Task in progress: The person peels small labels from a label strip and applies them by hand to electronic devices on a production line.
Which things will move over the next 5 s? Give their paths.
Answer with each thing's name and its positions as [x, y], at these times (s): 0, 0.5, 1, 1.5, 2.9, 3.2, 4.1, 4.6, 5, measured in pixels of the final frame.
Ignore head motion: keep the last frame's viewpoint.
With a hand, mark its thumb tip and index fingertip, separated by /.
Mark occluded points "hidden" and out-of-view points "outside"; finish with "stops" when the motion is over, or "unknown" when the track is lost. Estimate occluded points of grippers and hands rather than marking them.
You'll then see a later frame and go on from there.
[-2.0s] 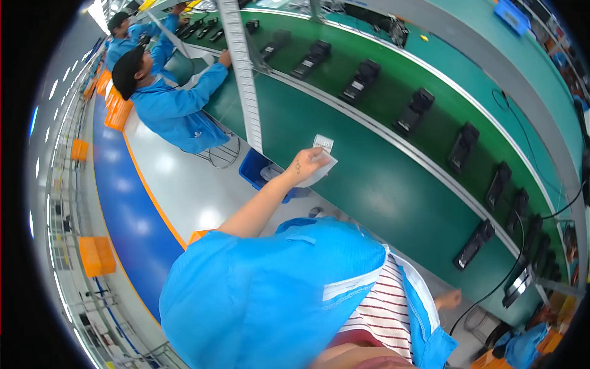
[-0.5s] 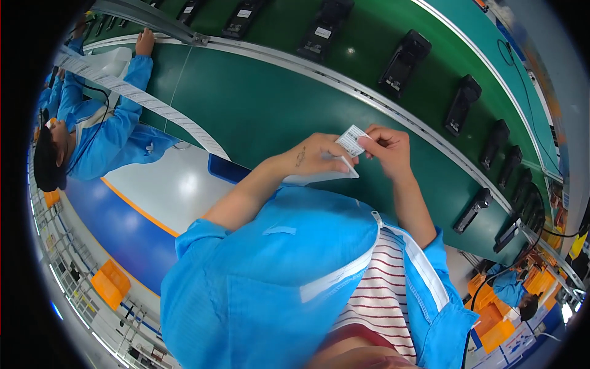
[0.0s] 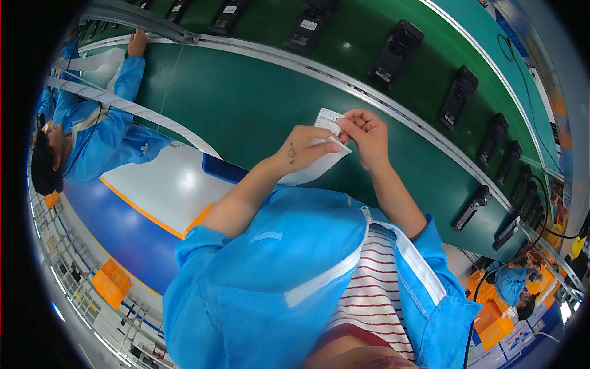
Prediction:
white label strip with backing sheet: [328, 143] [335, 155] [299, 148] [268, 182] [355, 173] [356, 175] [357, 176] [358, 181] [358, 185]
black handheld terminal: [395, 54] [395, 54] [395, 54] [396, 48] [387, 138] stops
small white barcode label: hidden hidden hidden hidden hidden hidden [356, 161] [358, 165] [388, 136]
left hand: [337, 150]/[340, 146] [343, 161]/[342, 157] [309, 150]/[308, 149] [275, 186]/[275, 181] [359, 182]/[359, 179] [362, 185]/[362, 180] [360, 184]/[363, 181] [366, 187]/[366, 186] [364, 191]/[362, 188]
right hand: [341, 122]/[343, 118] [350, 136]/[352, 132] [401, 77]/[420, 69] [408, 38]/[412, 18] [363, 161]/[368, 153] [365, 163]/[370, 159] [368, 163]/[368, 155] [367, 167]/[368, 163] [397, 142]/[396, 139]

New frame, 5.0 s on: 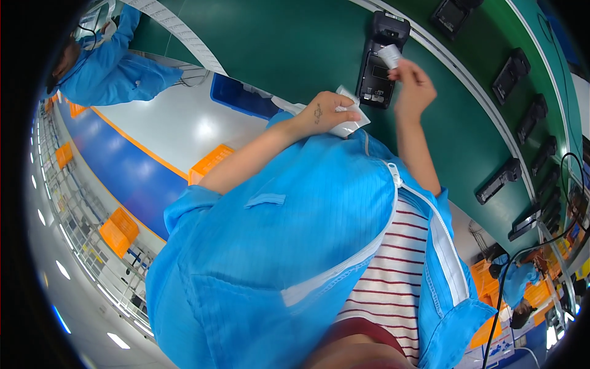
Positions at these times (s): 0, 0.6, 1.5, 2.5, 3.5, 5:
white label strip with backing sheet: [348, 112] [312, 91] [325, 93] [365, 111] [365, 108] [323, 102]
black handheld terminal: [454, 12] [454, 12] [454, 12] hidden hidden outside
small white barcode label: [389, 55] [386, 78] [390, 78] [399, 84] stops
left hand: [355, 119]/[354, 117] [321, 89]/[325, 88] [331, 87]/[337, 88] [375, 111]/[372, 111] [375, 108]/[372, 111] [325, 93]/[329, 92]
right hand: [401, 63]/[400, 61] [393, 75]/[395, 77] [396, 77]/[399, 79] [417, 81]/[419, 80] [405, 86]/[408, 87] outside/[463, 1]

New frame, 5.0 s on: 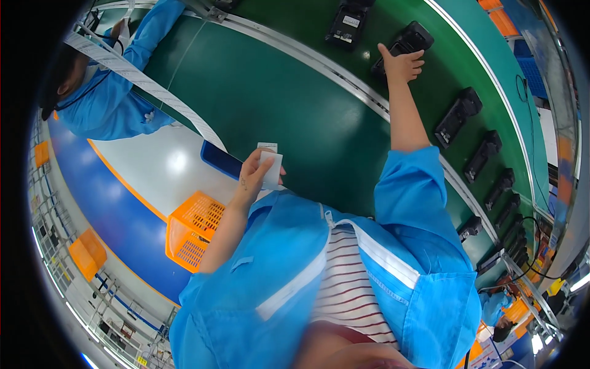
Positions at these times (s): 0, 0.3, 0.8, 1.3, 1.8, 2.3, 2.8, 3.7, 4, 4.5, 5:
white label strip with backing sheet: [269, 166] [278, 166] [324, 168] [336, 182] [343, 189] [351, 197] [357, 204] [330, 199] [328, 202] stops
black handheld terminal: [403, 50] [410, 50] [378, 155] [373, 173] stops
small white barcode label: hidden hidden [324, 145] [337, 161] [342, 172] [353, 185] [359, 189] [366, 180] stops
left hand: [271, 159]/[276, 156] [281, 157]/[285, 155] [334, 166]/[332, 168] [346, 183]/[342, 186] [347, 196]/[346, 194] [346, 216]/[349, 208] [353, 220]/[356, 213] [333, 207]/[333, 204] [334, 208]/[325, 208] stops
right hand: [380, 48]/[422, 52] [392, 51]/[431, 51] [357, 166]/[399, 152] [354, 185]/[355, 180] [369, 183]/[372, 181] [356, 192]/[382, 156] [360, 195]/[385, 156] [373, 181]/[396, 162] stops

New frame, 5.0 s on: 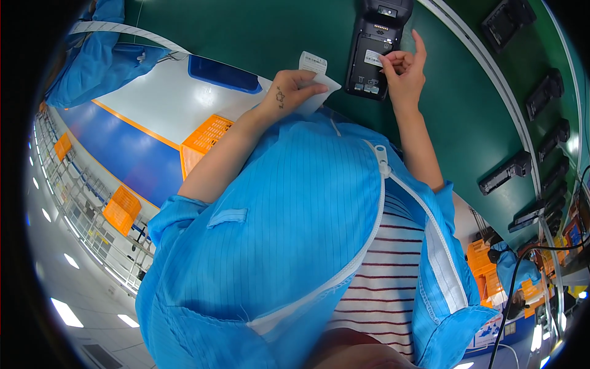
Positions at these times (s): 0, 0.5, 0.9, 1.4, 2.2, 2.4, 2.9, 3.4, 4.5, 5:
white label strip with backing sheet: [317, 82] [315, 78] [314, 78] [311, 79] [311, 68] [305, 62] [258, 69] [258, 64] [333, 76] [352, 78]
black handheld terminal: [376, 46] [376, 46] [376, 46] [376, 46] [376, 43] [370, 44] outside outside hidden hidden
small white barcode label: [373, 58] [373, 57] [373, 57] [373, 57] [375, 59] [370, 62] outside outside hidden hidden
small white barcode label: [313, 62] [311, 59] [309, 58] [305, 58] [304, 47] [297, 39] [244, 48] [244, 42] [336, 55] [355, 56]
left hand: [324, 90]/[317, 91] [323, 85]/[317, 87] [322, 86]/[315, 88] [318, 84]/[313, 86] [317, 74]/[316, 73] [313, 65]/[314, 65] [266, 68]/[270, 57] [256, 55]/[267, 50] [335, 93]/[336, 92] [358, 91]/[362, 88]
right hand: [383, 57]/[412, 36] [389, 58]/[419, 30] [386, 62]/[389, 60] [379, 54]/[382, 55] [382, 63]/[399, 53] [382, 61]/[389, 59] outside unknown

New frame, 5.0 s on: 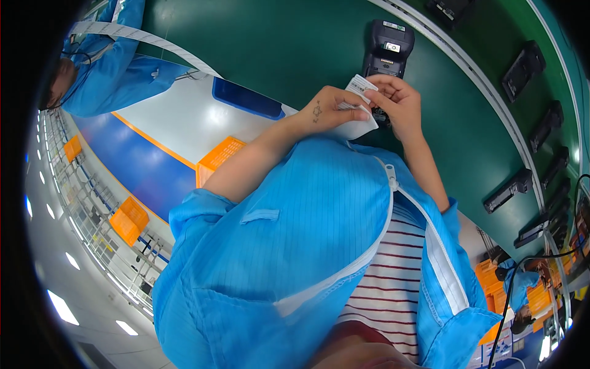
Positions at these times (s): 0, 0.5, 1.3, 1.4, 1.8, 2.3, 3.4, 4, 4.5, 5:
white label strip with backing sheet: [360, 107] [355, 117] [351, 122] [351, 123] [356, 121] [368, 124] [364, 118] [360, 111] [347, 99] [316, 103]
black handheld terminal: [384, 68] [384, 68] [384, 68] [384, 68] [384, 68] [384, 68] [384, 68] [399, 80] [402, 73] outside
small white barcode label: [361, 88] [394, 92] [396, 95] [397, 94] [397, 94] [397, 94] [397, 94] [396, 95] [402, 95] outside
small white barcode label: hidden [351, 97] [346, 101] [346, 102] [347, 101] [362, 103] [358, 99] [352, 92] [340, 79] [308, 85]
right hand: [367, 94]/[365, 95] [404, 90]/[404, 90] [402, 90]/[405, 90] [403, 90]/[405, 90] [402, 85]/[413, 90] [390, 116]/[390, 110] [402, 90]/[405, 91] [399, 93]/[415, 83] [385, 98]/[429, 72] outside

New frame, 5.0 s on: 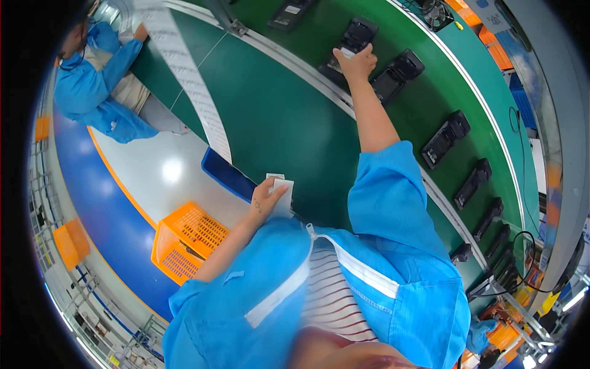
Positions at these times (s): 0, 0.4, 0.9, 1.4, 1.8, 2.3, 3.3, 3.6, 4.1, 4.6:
white label strip with backing sheet: [280, 193] [287, 194] [322, 201] [342, 220] [348, 223] [353, 222] [337, 222] [338, 221] [347, 222] [347, 226]
black handheld terminal: [396, 76] [391, 75] [370, 175] [371, 196] stops
small white barcode label: [276, 176] [284, 177] [323, 184] [345, 209] [355, 215] [359, 209] [364, 208] [364, 209] [370, 210] [370, 210]
left hand: [285, 188]/[286, 183] [292, 191]/[293, 184] [329, 198]/[330, 196] [344, 233]/[344, 232] [347, 234]/[350, 230] [358, 233]/[358, 227] [344, 226]/[341, 222] [345, 226]/[342, 221] [355, 220]/[349, 224] [355, 231]/[350, 229]
right hand: [334, 54]/[374, 46] [367, 73]/[407, 68] [352, 188]/[392, 169] [346, 215]/[353, 201] [354, 216]/[355, 219] [363, 211]/[363, 208] [367, 207]/[369, 207] [367, 208]/[369, 208] [365, 221]/[363, 219] [375, 209]/[375, 208]

